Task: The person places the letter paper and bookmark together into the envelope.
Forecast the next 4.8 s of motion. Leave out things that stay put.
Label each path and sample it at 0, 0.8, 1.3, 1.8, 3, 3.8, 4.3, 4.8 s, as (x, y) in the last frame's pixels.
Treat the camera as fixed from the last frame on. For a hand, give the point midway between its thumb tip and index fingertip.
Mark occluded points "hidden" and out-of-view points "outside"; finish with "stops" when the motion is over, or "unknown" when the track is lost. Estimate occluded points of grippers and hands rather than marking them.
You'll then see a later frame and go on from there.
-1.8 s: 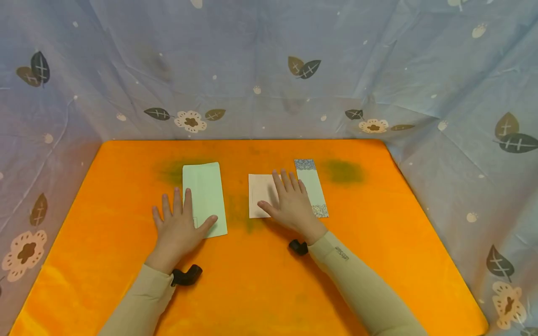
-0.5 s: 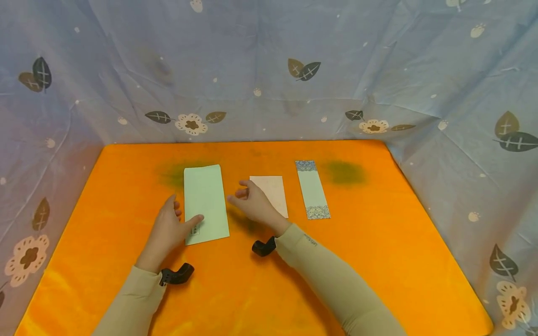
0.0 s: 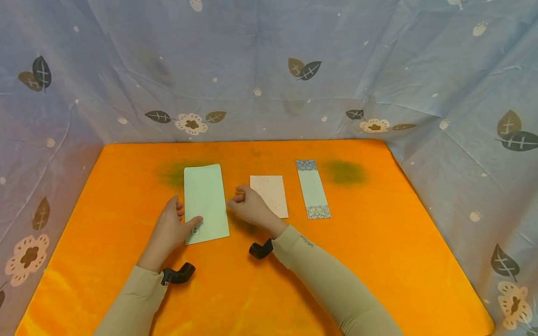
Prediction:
light green envelope: (206, 203) (207, 204) (209, 201) (212, 200) (220, 208) (218, 206) (216, 208) (212, 208)
left hand: (188, 206) (192, 208) (191, 204) (192, 202) (203, 205) (214, 214) (211, 214) (209, 215)
right hand: (231, 196) (226, 202) (228, 199) (234, 201) (250, 193) (247, 194) (255, 190) (256, 188)

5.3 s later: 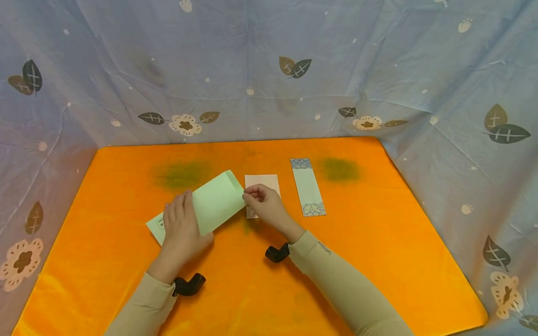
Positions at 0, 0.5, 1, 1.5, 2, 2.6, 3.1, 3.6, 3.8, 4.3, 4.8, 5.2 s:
pale pink letter paper: (263, 194) (263, 194) (263, 194) (263, 194) (263, 194) (263, 194) (264, 196) (263, 199) (262, 200) (263, 203) (267, 199) (271, 183)
right hand: (244, 195) (251, 195) (265, 189) (272, 185) (273, 180) (273, 180) (272, 183) (276, 183) (276, 184) (279, 184) (288, 181) (297, 175)

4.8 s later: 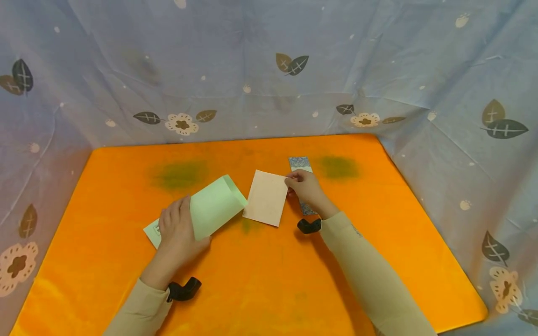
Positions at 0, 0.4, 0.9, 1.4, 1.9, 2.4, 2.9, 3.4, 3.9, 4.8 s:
pale pink letter paper: (266, 198) (269, 182) (270, 171) (265, 170) (261, 172) (259, 173) (259, 174) (257, 176) (256, 177) (252, 180)
right hand: (287, 179) (295, 174) (299, 171) (294, 171) (290, 173) (290, 173) (290, 172) (289, 173) (287, 175) (280, 180)

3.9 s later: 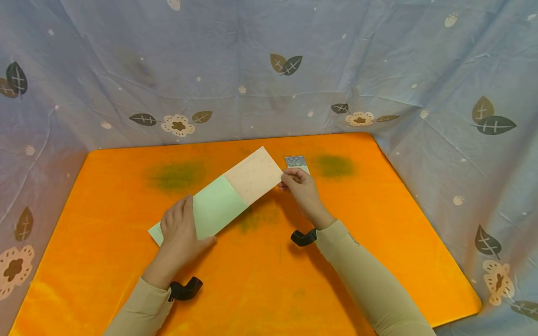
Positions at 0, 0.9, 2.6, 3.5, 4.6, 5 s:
pale pink letter paper: (252, 176) (249, 179) (245, 184) (246, 186) stops
right hand: (283, 174) (277, 179) (266, 189) (265, 193) (257, 198) (255, 199)

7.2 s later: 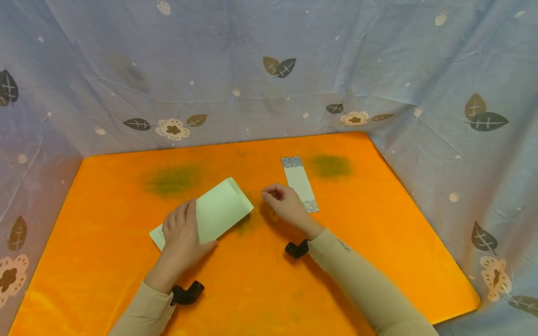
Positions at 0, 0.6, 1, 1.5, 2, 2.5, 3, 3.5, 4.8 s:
bookmark with patterned ends: (299, 184) (299, 184) (299, 184) (299, 184) (299, 186) (298, 185) (294, 185) (285, 176) (268, 168)
right hand: (263, 195) (302, 184) (306, 182) (305, 184) (305, 186) (308, 186) (304, 185) (294, 183) (276, 178)

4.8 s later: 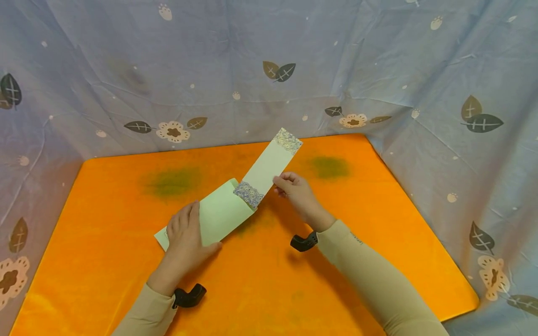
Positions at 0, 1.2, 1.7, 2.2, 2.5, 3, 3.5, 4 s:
bookmark with patterned ends: (268, 169) (268, 168) (269, 167) (267, 171) (264, 173) (259, 179) (263, 180) (269, 184)
right hand: (275, 180) (273, 180) (273, 181) (273, 184) (270, 187) (262, 197) (273, 186) (286, 174)

